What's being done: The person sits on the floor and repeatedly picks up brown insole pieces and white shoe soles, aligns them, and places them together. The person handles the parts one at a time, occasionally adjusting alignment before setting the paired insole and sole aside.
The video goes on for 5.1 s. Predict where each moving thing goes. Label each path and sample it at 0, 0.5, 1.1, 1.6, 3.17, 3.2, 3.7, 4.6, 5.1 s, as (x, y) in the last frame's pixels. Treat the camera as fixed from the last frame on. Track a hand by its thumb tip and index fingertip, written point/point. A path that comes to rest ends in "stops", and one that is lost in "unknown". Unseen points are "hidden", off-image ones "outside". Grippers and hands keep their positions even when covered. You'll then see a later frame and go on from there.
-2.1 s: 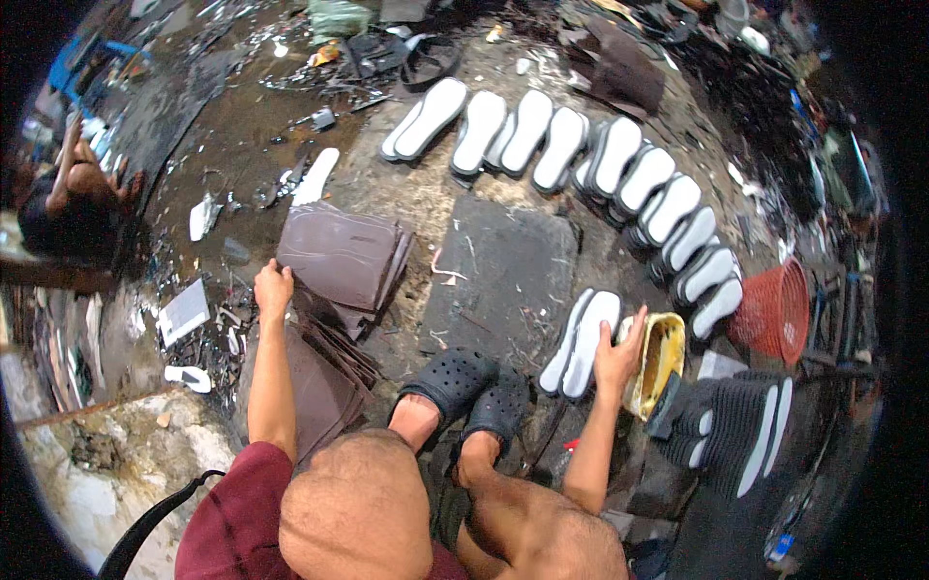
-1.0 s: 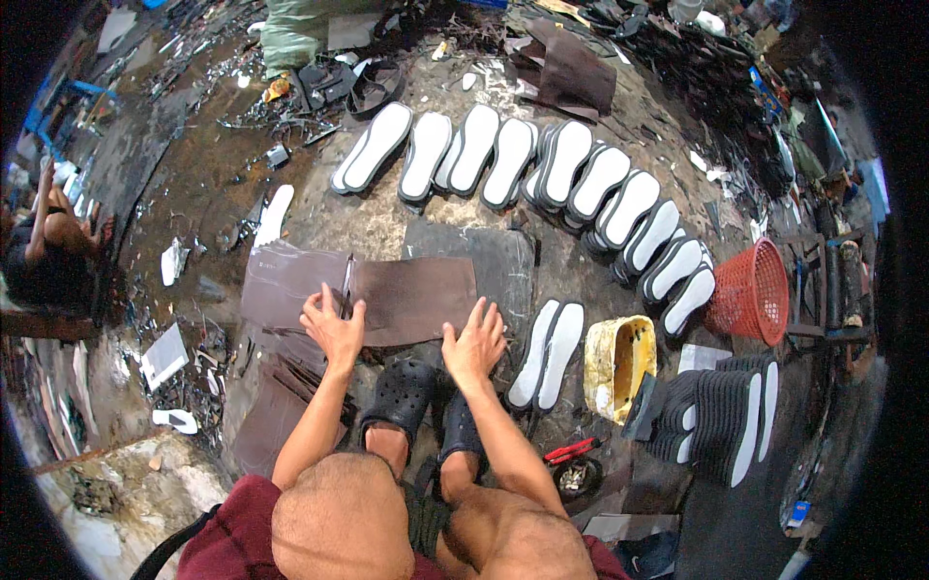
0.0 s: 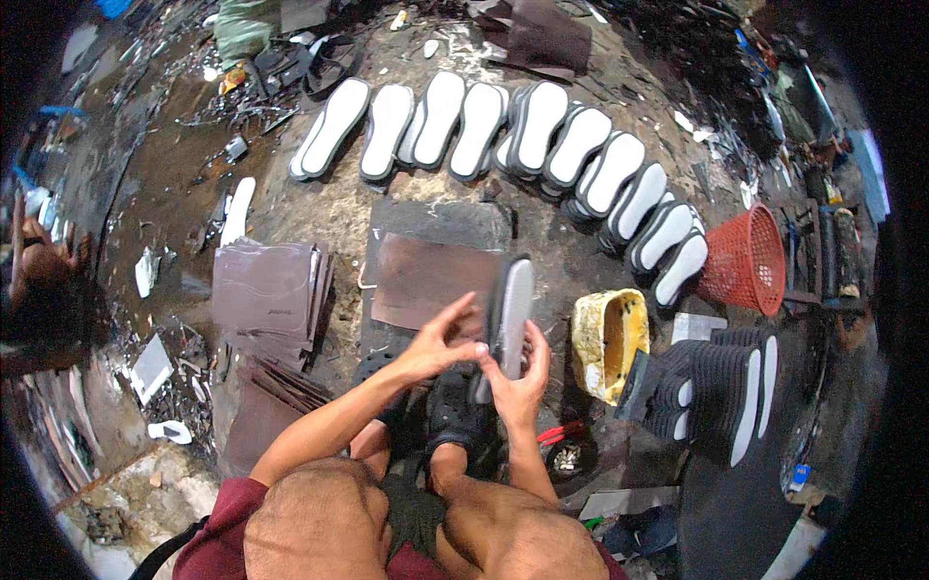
brown insole sheet: (436, 284) (436, 284) (462, 291) (436, 293) (426, 295) (426, 295) (426, 295) (426, 295) (475, 286)
white and black shoe sole: (498, 328) (449, 325) (597, 276) (531, 254) (452, 282) (454, 281) (439, 268) (447, 262) (439, 314)
white and black shoe sole: (515, 319) (561, 324) (531, 340) stops
left hand: (482, 347)/(472, 296) (446, 339)/(464, 329) (420, 298)/(404, 270) (387, 289)/(377, 269) (372, 291)/(372, 280) (365, 289)/(368, 281) (387, 278)/(378, 263) (400, 284)/(428, 259) (433, 322)/(443, 294)
right hand: (489, 354)/(530, 324) (541, 349)/(572, 333) (644, 314)/(671, 299) (599, 280)/(616, 260) (522, 296)/(543, 263) (525, 297)/(547, 263) (503, 289)/(518, 275) (501, 287)/(520, 268) (463, 306)/(464, 297)

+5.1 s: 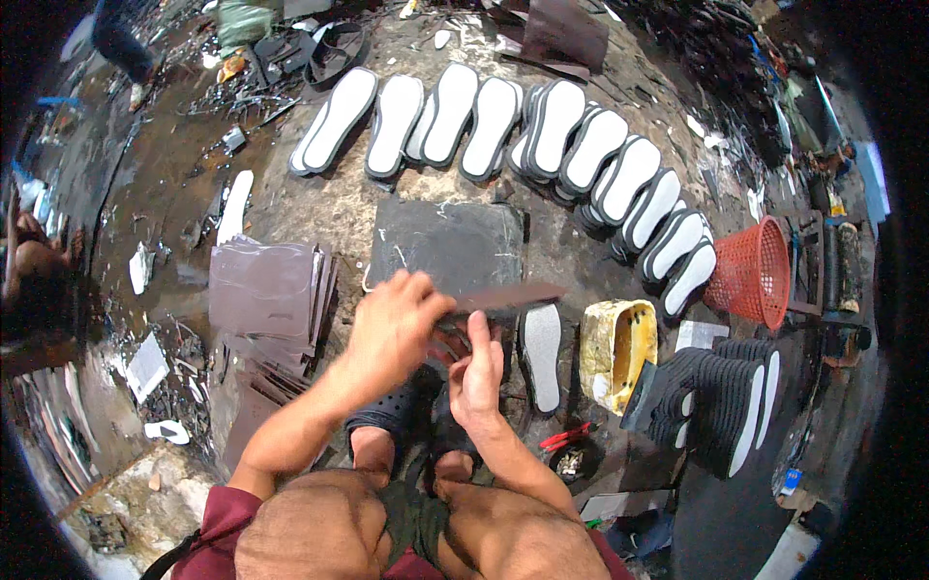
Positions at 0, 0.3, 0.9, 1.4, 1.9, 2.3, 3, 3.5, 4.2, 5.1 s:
brown insole sheet: (486, 303) (513, 230) (489, 231) (420, 245) (442, 283) (435, 293) (435, 293) (435, 293) (435, 293) (418, 393)
white and black shoe sole: (453, 342) hidden hidden hidden (460, 322) (421, 309) (421, 309) (421, 309) (421, 309) (423, 317)
white and black shoe sole: (541, 358) (541, 358) (541, 358) (541, 358) (540, 344) (525, 310) (444, 279) (444, 277) (439, 281) (422, 300)
left hand: (436, 333)/(448, 305) (424, 324)/(397, 272) (451, 346)/(450, 323) (434, 354)/(429, 321) (433, 351)/(443, 319) (448, 331)/(448, 314) (380, 283)/(373, 273) (380, 280)/(373, 272) (362, 275)/(361, 264) (357, 313)/(431, 276)
right hand: (468, 316)/(467, 303) (509, 258)/(516, 246) (545, 269)/(536, 247) (450, 334)/(491, 259) (522, 343)/(564, 302) (557, 326)/(613, 258) (502, 274)/(515, 257) (498, 274)/(512, 261) (512, 282)/(516, 272) (447, 347)/(473, 323)

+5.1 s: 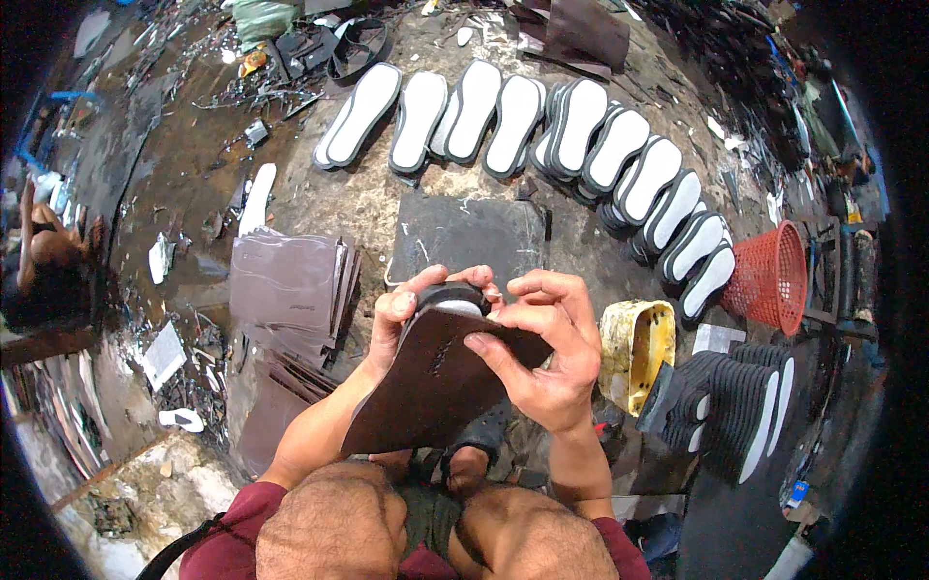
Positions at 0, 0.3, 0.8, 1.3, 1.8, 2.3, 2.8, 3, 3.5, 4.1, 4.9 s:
brown insole sheet: (443, 384) (459, 359) (461, 369) (505, 218) (563, 36) stops
brown insole sheet: (283, 283) (283, 283) (283, 283) (283, 283) (301, 275) (392, 299) (480, 296) stops
white and black shoe sole: (579, 126) (579, 126) (579, 126) (579, 126) (579, 126) (579, 126) (579, 126) (579, 126) (579, 126) (581, 111) (568, 93)
left hand: (387, 303)/(461, 269) (427, 296)/(463, 264) (466, 306)/(482, 301) (313, 224)/(304, 211) (253, 290)/(236, 279) (435, 369)/(458, 334) (410, 289)/(426, 280) (428, 236)/(429, 222) (550, 181)/(576, 134) (557, 181)/(570, 124) (554, 149)/(554, 95)
right hand: (474, 340)/(501, 316) (499, 320)/(524, 304) (512, 312)/(513, 294) (596, 195)/(594, 192) (533, 257)/(549, 228) (445, 286)/(446, 262) (477, 386)/(478, 367) (551, 229)/(568, 202) (580, 193)/(587, 155) (579, 185)/(590, 157) (571, 164)/(585, 144)

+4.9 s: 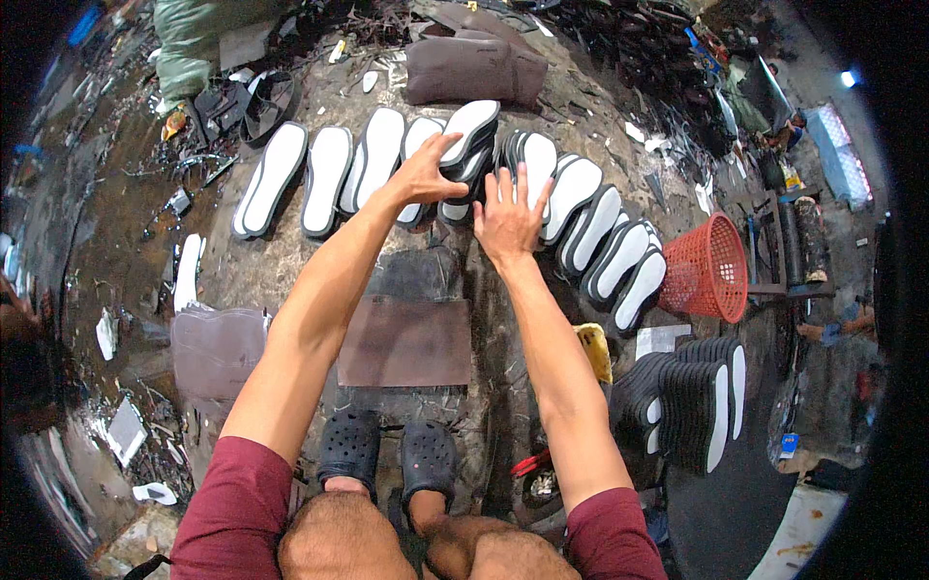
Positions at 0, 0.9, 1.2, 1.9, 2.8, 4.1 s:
white and black shoe sole: hidden (457, 187) (421, 256) (505, 372) (512, 357) (484, 378)
white and black shoe sole: hidden (448, 186) (402, 265) (489, 370) (490, 362) (475, 373)
white and black shoe sole: (467, 135) (423, 179) (366, 255) (233, 316) (248, 287) (261, 301)
white and black shoe sole: hidden (438, 182) (387, 257) (237, 367) (237, 354) (237, 354)
left hand: (462, 191)/(459, 134) (451, 258)/(407, 201) (390, 322)/(362, 265) (264, 384)/(208, 345) (283, 316)/(275, 297) (362, 382)/(346, 360)
right hand: (482, 203)/(493, 181) (452, 209)/(449, 200) (411, 285)/(434, 244) (501, 398)/(525, 379) (484, 370)/(513, 346) (470, 403)/(482, 351)

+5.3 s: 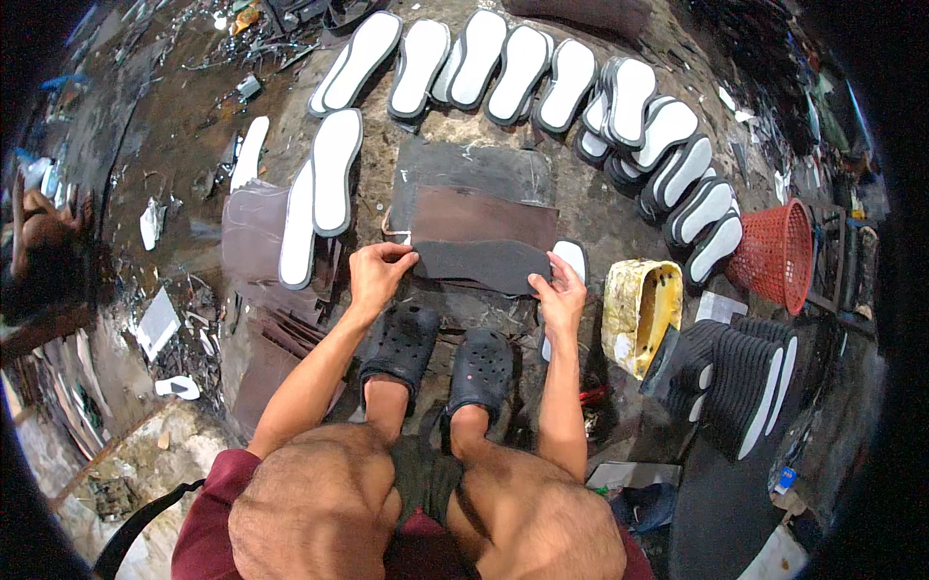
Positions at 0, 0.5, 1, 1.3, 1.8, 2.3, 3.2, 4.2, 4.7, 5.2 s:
brown insole sheet: (483, 222) (483, 222) (500, 215) (514, 289) (533, 264) (485, 206) (481, 248) (483, 260) (483, 260) (491, 242)
white and black shoe sole: (482, 265) (492, 264) (493, 250) hidden hidden hidden (481, 206) (489, 214) (489, 214) (483, 209)
white and black shoe sole: (568, 275) (568, 275) (583, 300) (606, 257) (606, 257) (606, 257) (546, 354) (552, 335) (579, 354) (579, 354)
white and black shoe sole: (335, 171) (335, 171) (335, 171) (335, 171) (335, 171) (335, 171) (335, 171) (447, 208) (570, 260) (598, 211)
left hand: (415, 254)/(408, 246) (472, 284)/(480, 270) (457, 273)/(470, 241) (439, 272)/(466, 268) (463, 308)/(470, 279) (424, 250)/(425, 217) (467, 277)/(452, 270) (387, 268)/(410, 230) (463, 291)/(469, 247) (444, 210)/(445, 211)
right hand: (534, 278)/(550, 253) (533, 273)/(550, 252) (565, 330)/(601, 308) (583, 281)/(629, 235) (602, 194)/(645, 175) (497, 288)/(522, 245) (553, 373)/(560, 331) (532, 339)/(571, 295) (622, 294)/(659, 261) (655, 254)/(684, 239)

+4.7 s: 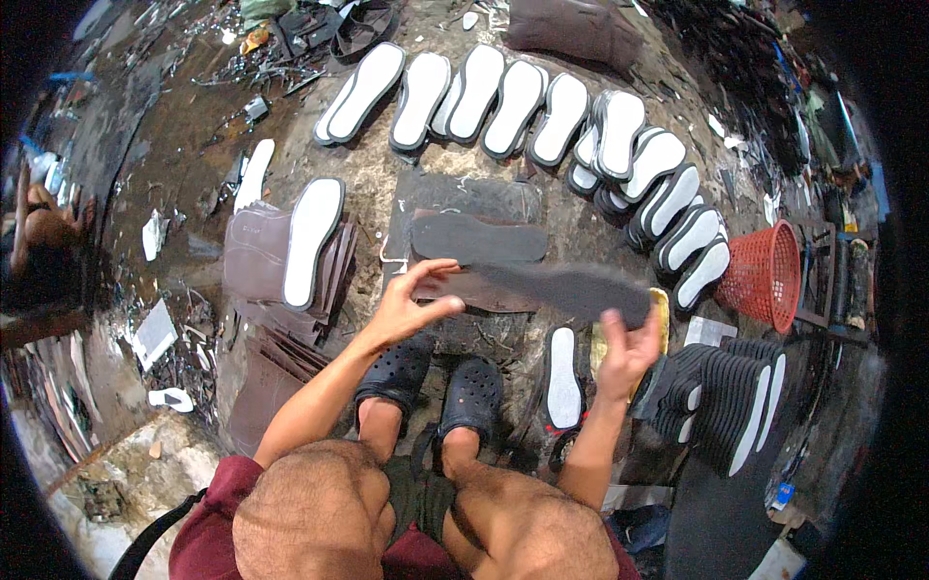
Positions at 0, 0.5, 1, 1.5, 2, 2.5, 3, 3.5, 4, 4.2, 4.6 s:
brown insole sheet: (472, 287) (484, 271) (477, 261) (477, 261) (477, 261) (477, 261) (483, 282) (505, 292) (515, 253) (511, 252) (469, 257)
white and black shoe sole: (478, 239) (477, 239) (478, 238) (478, 238) (478, 238) (478, 238) (483, 266) hidden hidden hidden hidden
white and black shoe sole: (559, 289) (587, 241) (479, 283) (478, 285) (476, 285) (483, 285) (493, 274) hidden hidden hidden hidden
left hand: (456, 317)/(463, 276) (440, 239)/(440, 241) (413, 275)/(407, 269) (412, 279)/(405, 270) (416, 282)/(411, 257) (467, 309)/(486, 289) (445, 293)/(472, 270) (448, 341)/(453, 294) (476, 302)/(468, 272) (450, 276)/(461, 276) (417, 319)/(414, 277)
right hand: (608, 320)/(644, 287) (641, 281)/(669, 266) (528, 288)/(549, 262) (526, 291)/(548, 266) (525, 293)/(548, 270) (530, 290)/(560, 267) (567, 292)/(585, 245) (592, 235)/(626, 214) (514, 309)/(548, 255) (524, 298)/(550, 251) (506, 281)/(509, 251)

